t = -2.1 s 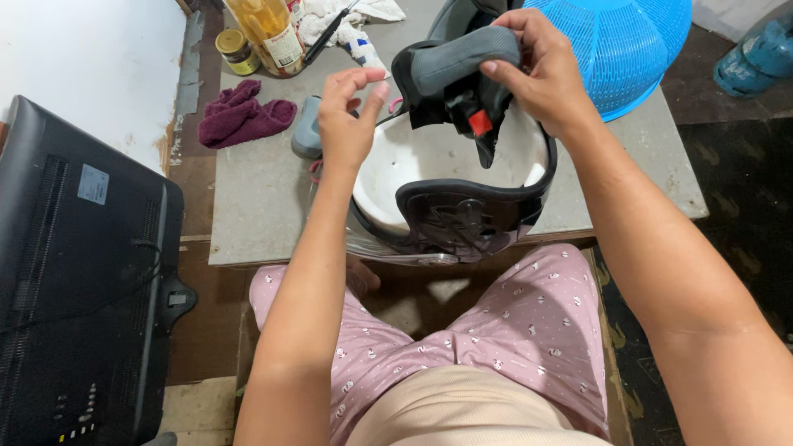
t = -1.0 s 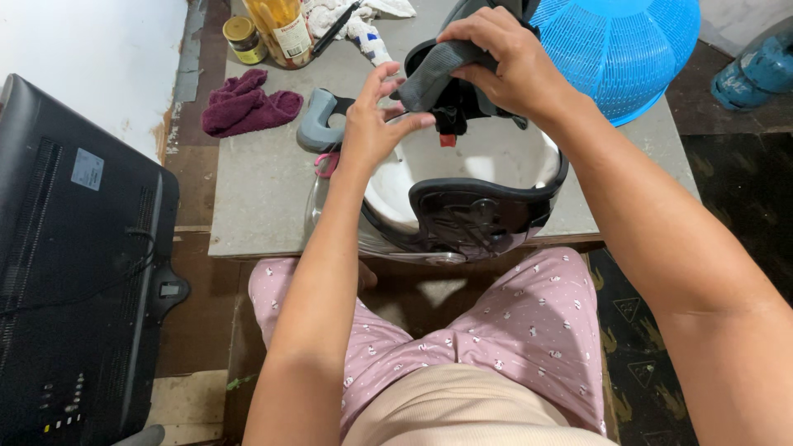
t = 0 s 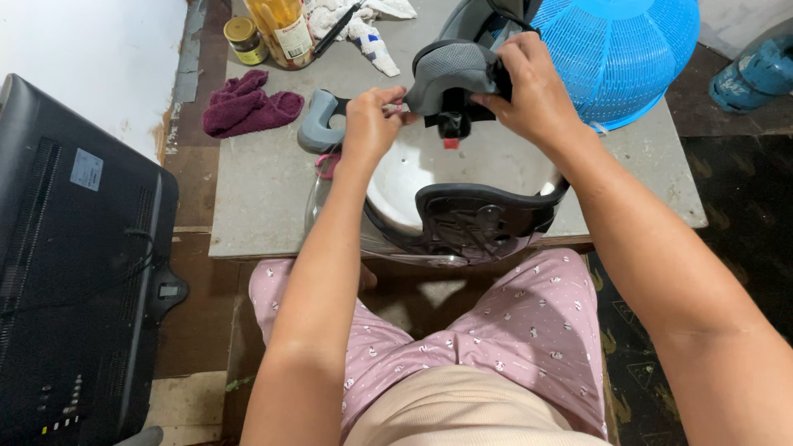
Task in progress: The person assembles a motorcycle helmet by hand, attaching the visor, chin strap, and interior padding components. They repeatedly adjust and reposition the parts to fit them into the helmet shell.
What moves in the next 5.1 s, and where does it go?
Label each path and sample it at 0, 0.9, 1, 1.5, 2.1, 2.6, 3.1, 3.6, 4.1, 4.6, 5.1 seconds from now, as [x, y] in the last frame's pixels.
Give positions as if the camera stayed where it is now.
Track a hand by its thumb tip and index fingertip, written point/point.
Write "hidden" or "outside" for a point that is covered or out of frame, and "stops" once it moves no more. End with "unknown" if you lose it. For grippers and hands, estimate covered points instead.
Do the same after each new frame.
black motorcycle helmet with white interior: [462, 173] [486, 188] [486, 189] [485, 188] [484, 184] [490, 177] [476, 165] [473, 159] [462, 170] stops
gray padded cheek pad: [451, 69] [491, 121] [493, 132] [493, 142] [487, 117] [481, 99] [459, 70] [449, 61] [424, 87] [417, 91] [418, 93]
left hand: [398, 115]/[402, 88] [423, 130]/[425, 112] [424, 128]/[426, 104] [445, 149]/[434, 102] [440, 127]/[433, 102] [434, 113]/[429, 95] [477, 92]/[432, 59] [467, 79]/[424, 67] [509, 94]/[527, 69] [504, 88]/[505, 84] [502, 80]/[501, 82]
right hand: [479, 99]/[496, 57] [529, 112]/[536, 90] [539, 115]/[537, 94] [539, 129]/[530, 100] [506, 126]/[521, 80] [518, 116]/[525, 81] [549, 68]/[556, 30] [527, 111]/[539, 84] [524, 110]/[527, 82] [528, 121]/[530, 76] [523, 123]/[526, 78]

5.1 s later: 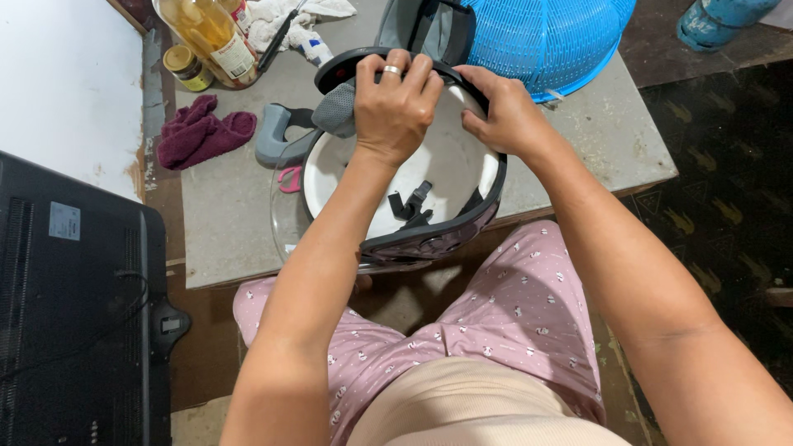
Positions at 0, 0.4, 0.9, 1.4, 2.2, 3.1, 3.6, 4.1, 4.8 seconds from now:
black motorcycle helmet with white interior: [406, 173] [410, 156] [407, 157] [414, 163] [402, 169] [413, 179] [415, 199] [423, 205] [423, 207]
gray padded cheek pad: [344, 109] [386, 84] [368, 84] [375, 87] [396, 83] [370, 104] [394, 128] [411, 135] [419, 128]
left hand: [426, 80]/[425, 82] [400, 110]/[390, 56] [329, 56]/[338, 25] [352, 54]/[353, 53] [416, 109]/[419, 63] [393, 126]/[345, 66] [389, 139]/[367, 122] [378, 151]/[382, 126] [385, 126]/[392, 117]
right hand: [465, 115]/[457, 69] [467, 112]/[460, 66] [466, 119]/[453, 68] [440, 106]/[449, 63] [451, 84]/[449, 67] [465, 98]/[462, 81] [410, 94]/[397, 73] [431, 98]/[419, 79] [445, 97]/[417, 81]

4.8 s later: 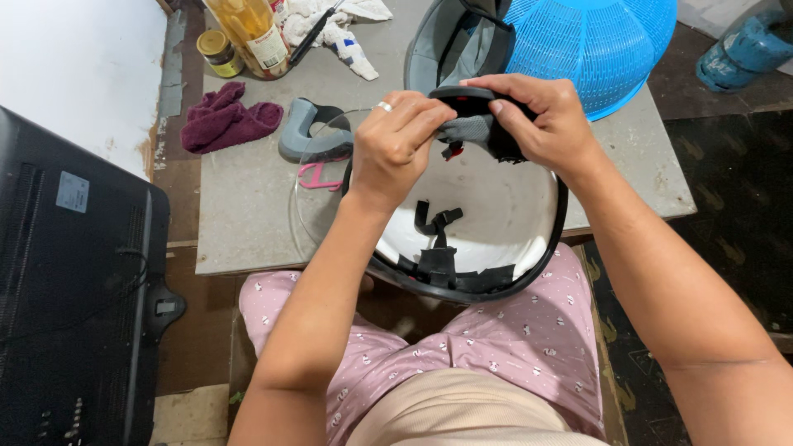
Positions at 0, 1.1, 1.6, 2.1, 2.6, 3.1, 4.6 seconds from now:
black motorcycle helmet with white interior: [461, 206] [476, 172] [478, 174] [474, 178] [475, 183] [474, 188] [467, 214]
gray padded cheek pad: [468, 128] [471, 97] [468, 92] [467, 96] [468, 104] [479, 107] [476, 140]
left hand: [435, 122]/[446, 113] [406, 126]/[417, 106] [405, 121]/[419, 108] [404, 129]/[423, 106] [433, 110]/[410, 114] [469, 129]/[456, 82] [430, 136]/[447, 121]
right hand: [497, 102]/[472, 82] [479, 110]/[490, 77] [474, 90]/[488, 75] [479, 94]/[491, 84] [479, 104]/[493, 91] [502, 91]/[510, 73] [504, 121]/[490, 96]

